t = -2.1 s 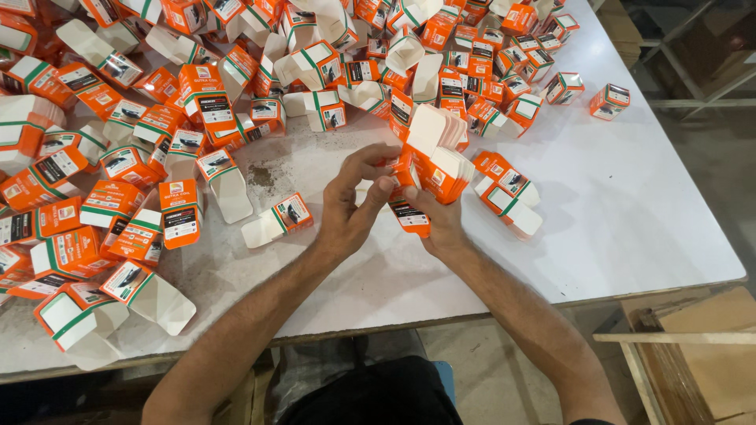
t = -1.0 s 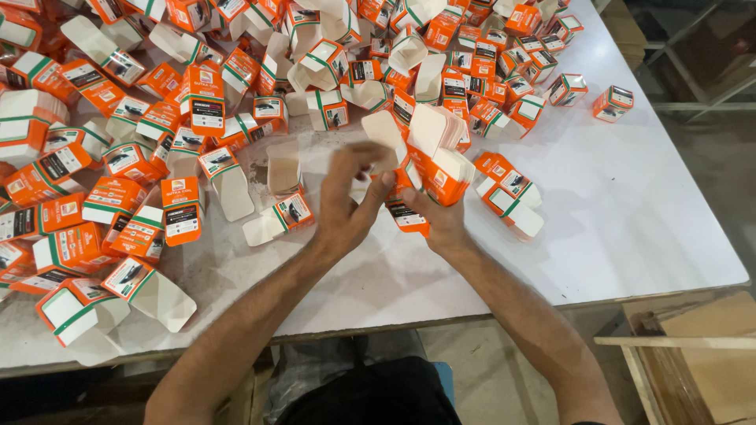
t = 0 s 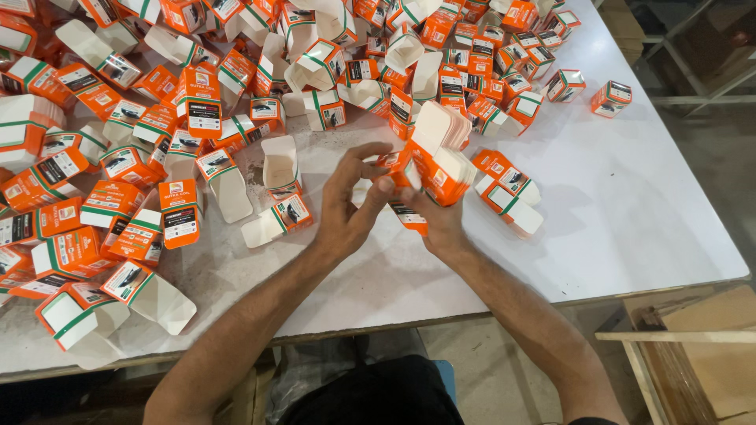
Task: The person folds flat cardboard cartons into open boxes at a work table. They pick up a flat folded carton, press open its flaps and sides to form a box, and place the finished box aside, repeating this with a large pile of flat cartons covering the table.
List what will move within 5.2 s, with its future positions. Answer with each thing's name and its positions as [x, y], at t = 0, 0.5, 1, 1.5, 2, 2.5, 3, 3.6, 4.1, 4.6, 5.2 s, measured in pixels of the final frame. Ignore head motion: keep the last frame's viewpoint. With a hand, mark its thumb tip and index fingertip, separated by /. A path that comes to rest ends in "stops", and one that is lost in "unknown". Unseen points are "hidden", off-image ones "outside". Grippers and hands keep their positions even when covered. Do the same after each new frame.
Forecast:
stack of flat orange cartons: [442, 155] [416, 172] [431, 156] [426, 167] [431, 155] [421, 160] [425, 150] [425, 169] [430, 153] [430, 153] [412, 168]
orange and white carton: [402, 189] [198, 53] stops
orange and white carton: hidden hidden [391, 177] [382, 176] [403, 197] [224, 39] [194, 18] stops
orange and white carton: hidden hidden hidden hidden hidden hidden [406, 178] [390, 176] [402, 200] [404, 198] [251, 62]
left hand: [388, 182]/[386, 177] [390, 181]/[394, 154] [386, 185]/[373, 153] [381, 172]/[372, 141] [382, 178]/[386, 176] [358, 156]/[351, 132] [377, 173]/[368, 170] [383, 169]/[385, 172] [381, 176]/[385, 167] [379, 177]/[386, 177] [384, 187]/[387, 146]
right hand: [402, 191]/[408, 161] [397, 197]/[384, 179] [403, 193]/[400, 162] [387, 211]/[396, 163] [410, 191]/[403, 162] [397, 190]/[396, 159] [424, 178]/[392, 158] [384, 211]/[402, 160] [407, 193]/[407, 158] [408, 190]/[407, 160] [395, 201]/[388, 170]

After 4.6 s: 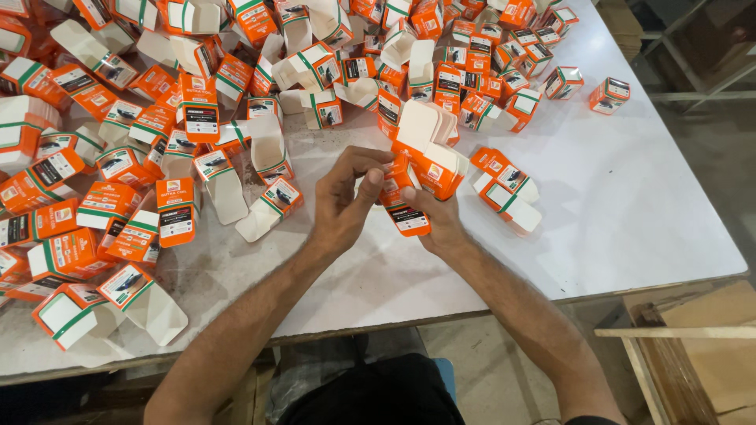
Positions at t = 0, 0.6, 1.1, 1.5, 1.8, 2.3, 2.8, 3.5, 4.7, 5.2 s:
stack of flat orange cartons: [429, 151] [410, 166] [418, 163] [421, 170] [418, 168] [424, 155] [433, 155] [418, 169] [427, 154] [430, 158]
orange and white carton: [403, 197] [248, 61] [253, 79] stops
orange and white carton: hidden hidden [388, 188] [387, 183] [383, 178] [401, 203] [405, 199] [248, 141] stops
orange and white carton: hidden hidden hidden hidden hidden hidden hidden [401, 189] [396, 196] [289, 58]
left hand: [377, 176]/[384, 176] [383, 185]/[385, 144] [388, 188]/[386, 149] [373, 173]/[370, 157] [369, 166]/[374, 144] [386, 187]/[385, 177] [395, 193]/[389, 186] [383, 185]/[377, 178] [376, 169]/[374, 162] [324, 148]/[319, 126]
right hand: [407, 189]/[405, 158] [393, 200]/[386, 169] [399, 200]/[391, 167] [377, 215]/[397, 165] [373, 217]/[386, 170] [399, 201]/[393, 169] [393, 194]/[401, 162] [403, 188]/[384, 176] [405, 191]/[399, 163] [390, 196]/[396, 159]

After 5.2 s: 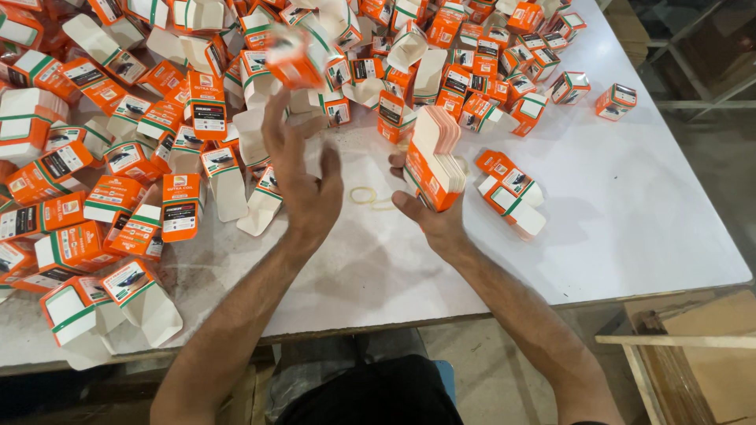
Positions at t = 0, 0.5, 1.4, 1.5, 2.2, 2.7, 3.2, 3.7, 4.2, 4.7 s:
stack of flat orange cartons: [435, 159] [427, 156] [432, 156] [431, 154] [433, 162] [420, 174] [434, 157] [416, 173] [420, 178] [427, 158]
orange and white carton: [298, 57] [206, 21] stops
orange and white carton: hidden [409, 185] [400, 195] [400, 195] [381, 166] [171, 162] stops
orange and white carton: hidden hidden hidden hidden hidden [403, 188] [395, 175] [386, 184] [391, 187] [400, 206]
left hand: [329, 148]/[326, 126] [387, 178]/[381, 179] [387, 182]/[391, 166] [392, 187]/[391, 171] [371, 161]/[359, 163] [385, 193]/[385, 182] [393, 180]/[393, 174] [382, 175]/[368, 133] [389, 183]/[382, 147] [385, 177]/[385, 174]
right hand: [394, 197]/[401, 160] [419, 191]/[395, 170] [401, 198]/[404, 161] [409, 193]/[404, 163] [388, 200]/[404, 157] [397, 195]/[384, 174] [393, 197]/[398, 161] [374, 219]/[390, 165] [381, 223]/[400, 169] [405, 201]/[398, 172]

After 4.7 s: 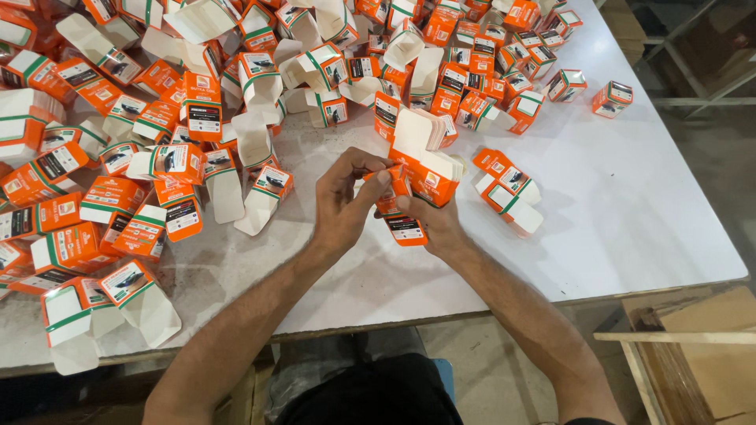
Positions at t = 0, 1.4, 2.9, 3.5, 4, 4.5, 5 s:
orange and white carton: [398, 204] [297, 130] stops
orange and white carton: hidden [392, 177] [228, 23] [196, 22] stops
orange and white carton: hidden hidden hidden [394, 175] [384, 176] [404, 198] [260, 35]
left hand: [383, 175]/[383, 173] [389, 184]/[368, 148] [382, 166]/[366, 127] [386, 182]/[369, 145] [381, 176]/[370, 143] [382, 179]/[386, 172] [306, 127]/[322, 100]
right hand: [403, 200]/[396, 171] [403, 194]/[402, 161] [392, 196]/[386, 169] [401, 195]/[404, 160] [383, 212]/[397, 159] [408, 189]/[404, 161] [402, 183]/[407, 149]

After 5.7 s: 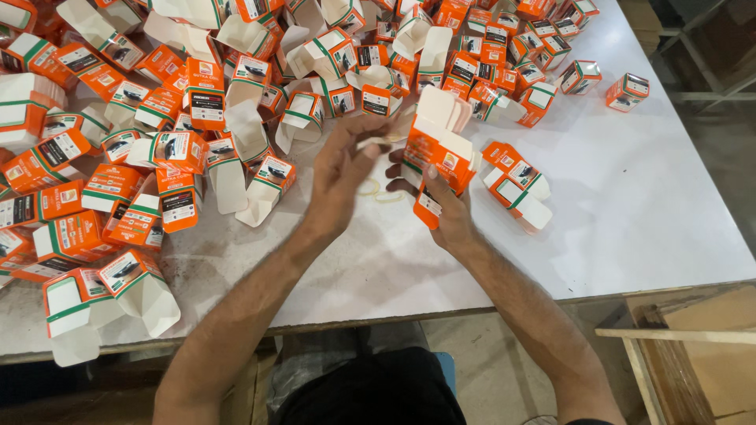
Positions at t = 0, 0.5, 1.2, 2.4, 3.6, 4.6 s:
stack of flat orange cartons: [439, 153] [437, 142] [434, 166] [413, 173] [433, 148] [412, 173]
orange and white carton: hidden [406, 173] [390, 171] outside stops
orange and white carton: hidden hidden hidden hidden [403, 187] [248, 30]
left hand: [378, 156]/[385, 122] [388, 166]/[378, 150] [383, 168]/[378, 133] [390, 178]/[396, 151] [384, 164]/[383, 149] [390, 177]/[397, 154]
right hand: [432, 167]/[410, 146] [422, 179]/[400, 158] [388, 204]/[406, 152] [394, 193]/[379, 173] [405, 180]/[402, 153] [392, 195]/[383, 166]

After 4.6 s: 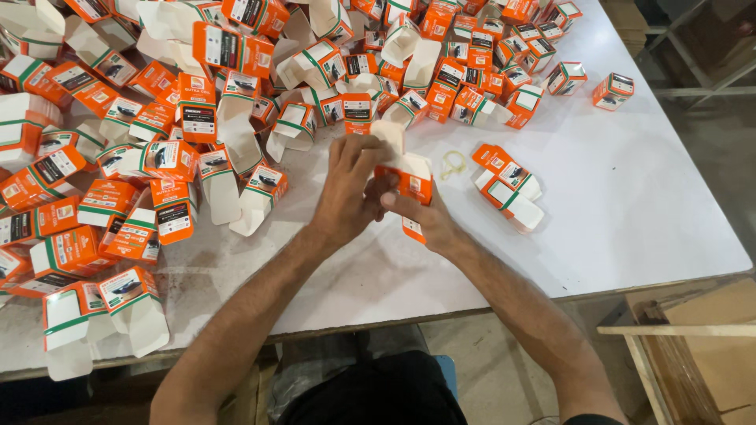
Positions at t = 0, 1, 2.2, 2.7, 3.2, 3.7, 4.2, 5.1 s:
stack of flat orange cartons: [405, 177] [429, 151] [416, 170] [426, 160] [428, 153] [438, 157] [410, 173] [418, 173]
orange and white carton: hidden [394, 190] [118, 52] stops
orange and white carton: hidden hidden [402, 184] [391, 166] [397, 192] [402, 177] hidden hidden
left hand: [384, 182]/[389, 159] [376, 169]/[377, 151] [383, 180]/[374, 176] [381, 161]/[391, 183] [377, 169]/[375, 157] [390, 176]/[385, 162] [382, 185]/[389, 146] [368, 171]/[363, 146]
right hand: [386, 200]/[377, 172] [393, 195]/[399, 151] [403, 185]/[380, 168] [382, 197]/[395, 156] [400, 186]/[400, 155] [389, 192]/[401, 159] [389, 199]/[380, 171] [376, 205]/[389, 157]

